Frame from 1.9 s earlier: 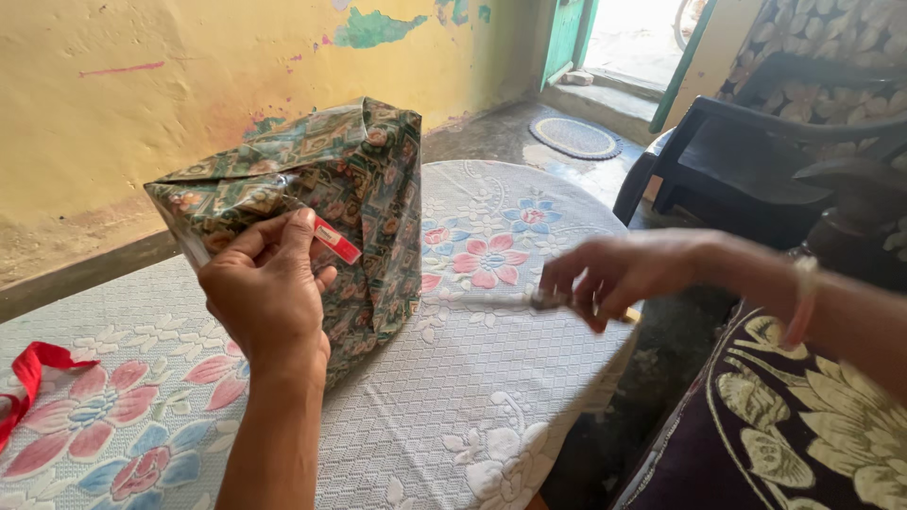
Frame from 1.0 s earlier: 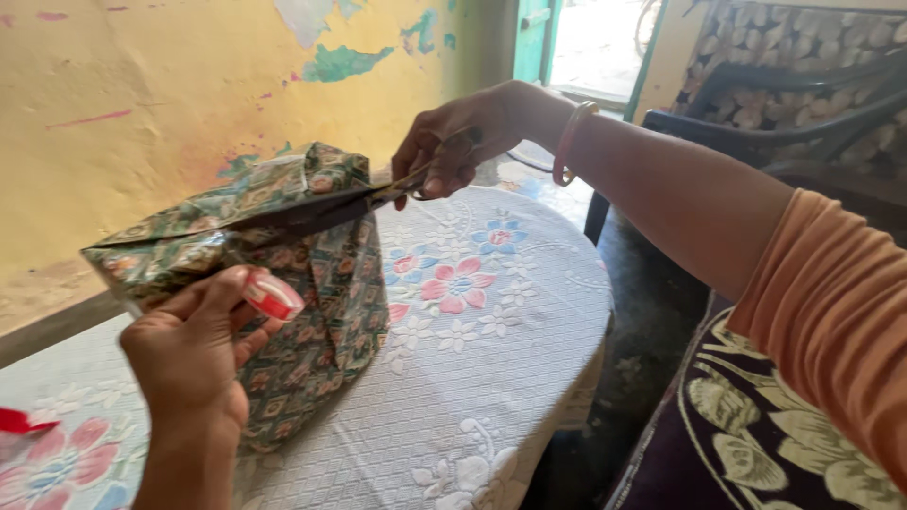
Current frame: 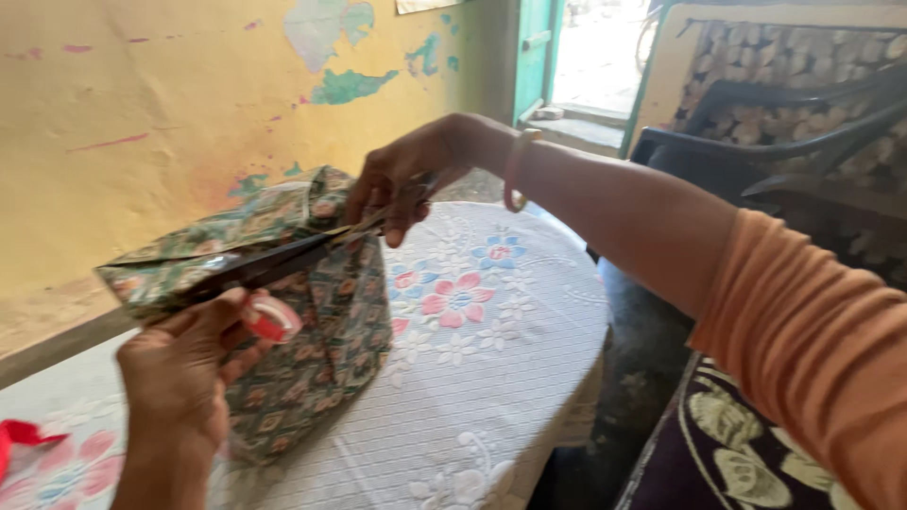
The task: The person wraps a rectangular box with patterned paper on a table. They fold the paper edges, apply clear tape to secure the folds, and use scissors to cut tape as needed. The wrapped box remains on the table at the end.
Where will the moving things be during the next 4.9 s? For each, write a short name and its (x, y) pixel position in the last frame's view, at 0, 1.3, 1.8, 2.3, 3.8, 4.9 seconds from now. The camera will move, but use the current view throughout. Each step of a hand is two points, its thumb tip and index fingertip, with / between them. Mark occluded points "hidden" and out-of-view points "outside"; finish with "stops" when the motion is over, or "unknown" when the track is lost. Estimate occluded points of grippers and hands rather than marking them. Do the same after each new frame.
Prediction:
box wrapped in green patterned paper: (283, 312) (320, 276) (249, 270) (231, 270) (290, 267) (264, 279)
clear tape roll with red core: (271, 317) (204, 326) (158, 274) (137, 279) (243, 272) (287, 215)
left hand: (234, 294)/(236, 300) (198, 275)/(215, 287) (150, 226)/(172, 238) (131, 230)/(156, 244) (241, 230)/(249, 232) (276, 170)/(291, 184)
right hand: (385, 248)/(346, 247) (338, 390)/(337, 375) (296, 271)/(319, 272) (272, 287)/(319, 274) (316, 247)/(303, 230) (318, 273)/(303, 250)

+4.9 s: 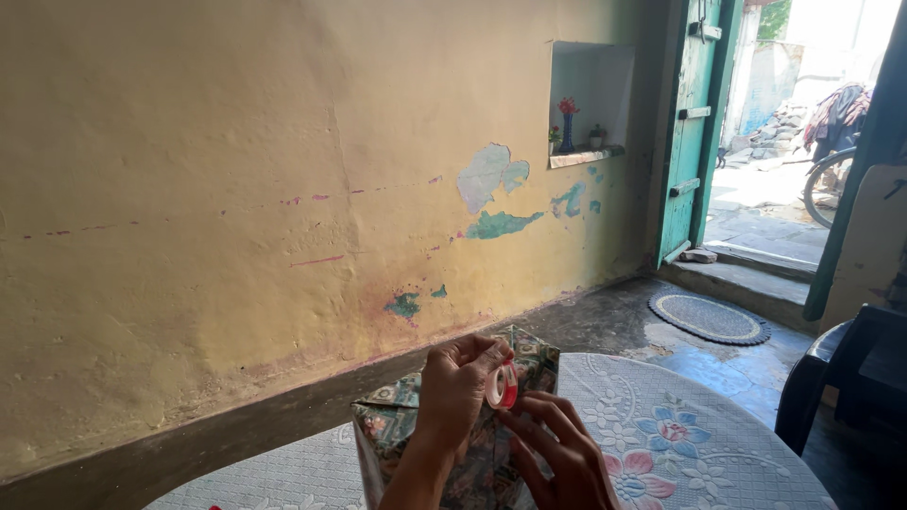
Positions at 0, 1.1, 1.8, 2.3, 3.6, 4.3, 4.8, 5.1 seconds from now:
box wrapped in green patterned paper: (475, 446) (469, 459) (454, 474) (423, 465) stops
clear tape roll with red core: (502, 384) (441, 435) (464, 388) (503, 391) (532, 398) (560, 412) (551, 404) (573, 410)
left hand: (500, 342)/(507, 353) (452, 390)/(458, 403) (466, 348)/(477, 358) (488, 351)/(499, 358) (496, 357)/(504, 363) (522, 370)/(525, 383) (522, 364)/(525, 377) (515, 359)/(524, 393)
right hand: (514, 442)/(503, 416) (499, 463)/(534, 398) (506, 466)/(492, 405) (546, 413)/(547, 386) (548, 403)/(538, 384) (539, 417)/(540, 388) (536, 392)/(539, 381) (545, 397)/(548, 392)

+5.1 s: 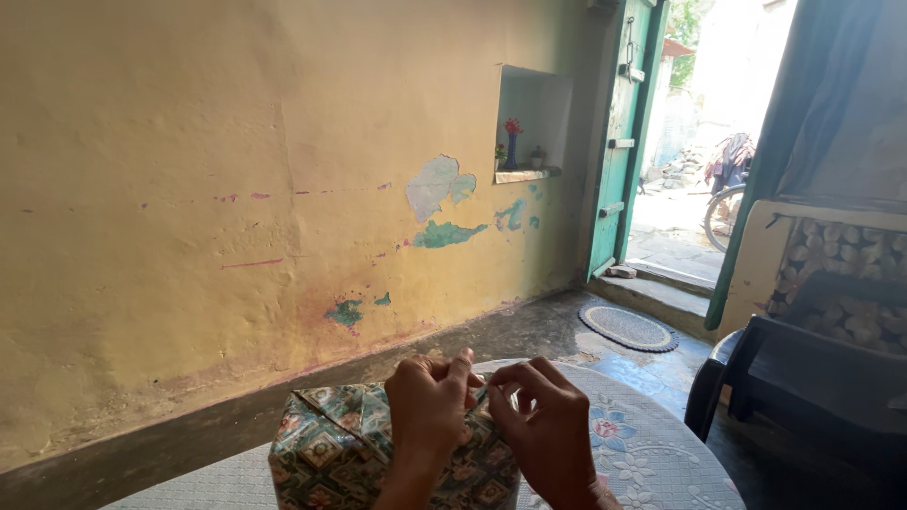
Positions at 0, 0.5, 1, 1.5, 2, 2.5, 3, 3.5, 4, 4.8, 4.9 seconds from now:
clear tape roll with red core: (519, 401) (537, 393) (523, 397) (518, 394) (514, 398) (516, 398) (518, 397) (519, 396) (521, 406) (547, 401) (547, 401)
left hand: (466, 354)/(474, 387) (474, 411)/(460, 374) (469, 420)/(476, 402) (474, 426)/(474, 418) (476, 429)/(471, 393) (484, 434)/(478, 422) (479, 421)/(476, 422) (472, 409)/(468, 406) (478, 418)/(477, 386) (490, 424)/(493, 408) (499, 423)/(503, 404)
right hand: (493, 389)/(495, 385) (509, 377)/(511, 378) (501, 385)/(508, 383) (502, 392)/(506, 388) (500, 403)/(499, 393) (494, 411)/(493, 405) (511, 426)/(481, 423) (513, 420)/(489, 410) (525, 426)/(485, 382) outside outside

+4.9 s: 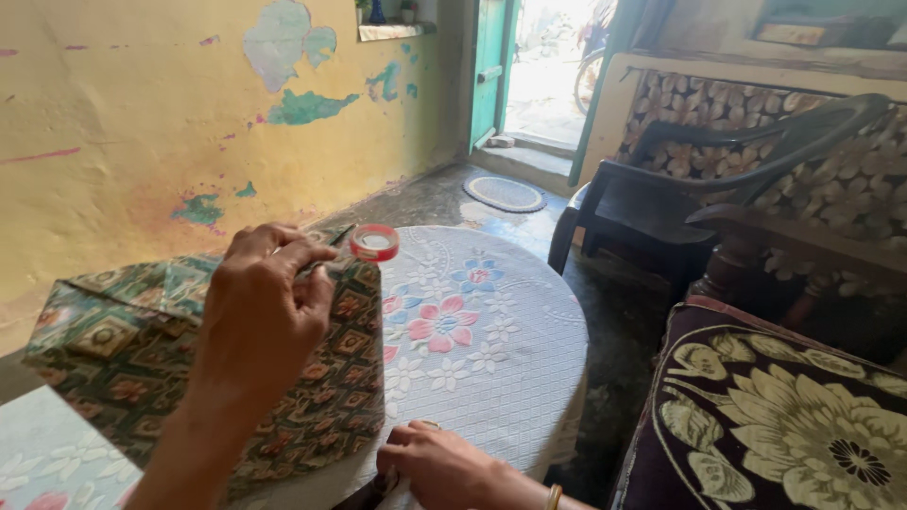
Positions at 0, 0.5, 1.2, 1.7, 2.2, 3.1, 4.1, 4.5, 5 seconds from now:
clear tape roll with red core: (374, 242) (374, 242) (374, 242) (374, 242) (375, 243) (361, 220) (342, 219) (346, 218) (364, 222)
large scissors with brass handles: (380, 486) (397, 467) (426, 435) (491, 195) (431, 210) (416, 224) (459, 215) (445, 231) (427, 234)
left hand: (323, 267)/(328, 248) (425, 385)/(439, 360) (328, 298)/(344, 296) (321, 206)/(324, 199) (388, 264)/(368, 243) (361, 237)/(346, 226) (339, 217)/(335, 227) (344, 229)/(343, 236) (364, 233)/(355, 232)
right hand: (418, 481)/(384, 471) (434, 475)/(405, 459) (484, 439)/(445, 420) (508, 241)/(520, 190) (450, 240)/(452, 198) (451, 259)/(431, 211) (502, 240)/(475, 206) (486, 257)/(461, 223) (459, 263)/(439, 229)

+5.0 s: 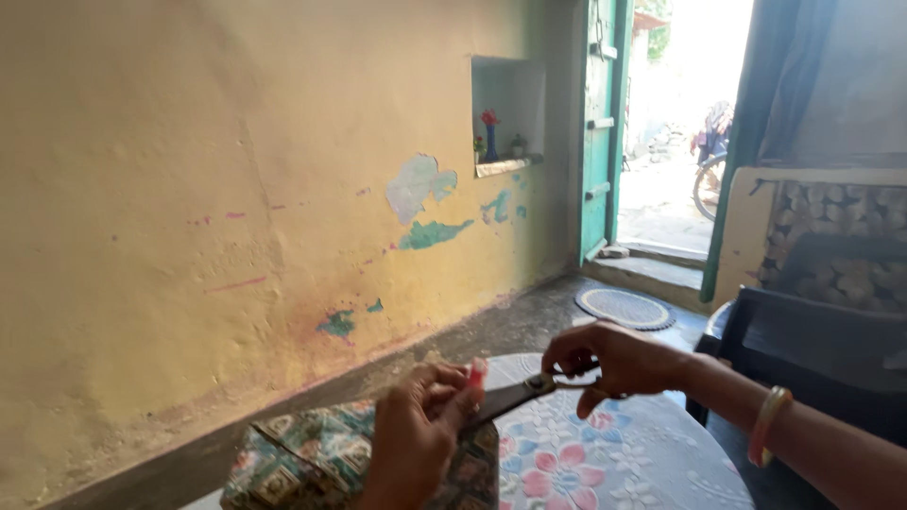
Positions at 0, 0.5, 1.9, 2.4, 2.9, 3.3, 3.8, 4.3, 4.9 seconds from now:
box wrapped in green patterned paper: (340, 460) (340, 460) (340, 460) (340, 460) (340, 460) (340, 460) (340, 460) (321, 468) (333, 451)
clear tape roll with red core: (476, 377) (486, 381) (470, 379) (476, 375) (416, 346) (402, 364) (405, 364) (403, 370) (233, 466)
large scissors with brass handles: (536, 384) (530, 380) (522, 386) (517, 386) (556, 396) hidden hidden hidden hidden
left hand: (476, 388)/(467, 384) (496, 388)/(474, 380) (475, 406)/(459, 403) (474, 383)/(460, 389) (438, 361)/(425, 372) (432, 374)/(418, 378) (435, 371)/(416, 377) (433, 374)/(419, 380) (270, 441)/(266, 443)
right hand: (571, 420)/(548, 378) (566, 423)/(541, 367) (566, 433)/(535, 378) (562, 431)/(537, 382) (565, 449)/(584, 416) outside/(542, 491) (444, 439)/(430, 382) (452, 456)/(467, 406) (416, 440)/(462, 362)

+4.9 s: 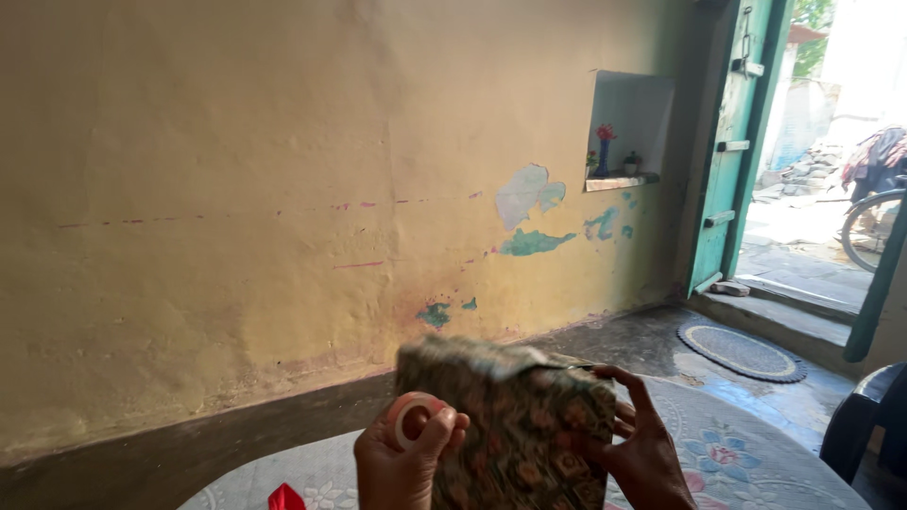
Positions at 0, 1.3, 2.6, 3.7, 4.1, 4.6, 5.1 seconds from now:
box wrapped in green patterned paper: (503, 425) outside outside outside outside outside outside
clear tape roll with red core: (415, 421) outside outside outside outside outside outside
left hand: (443, 407)/(438, 408) outside outside outside outside outside outside
right hand: (559, 434)/(600, 371) outside outside outside outside outside outside/(585, 507)

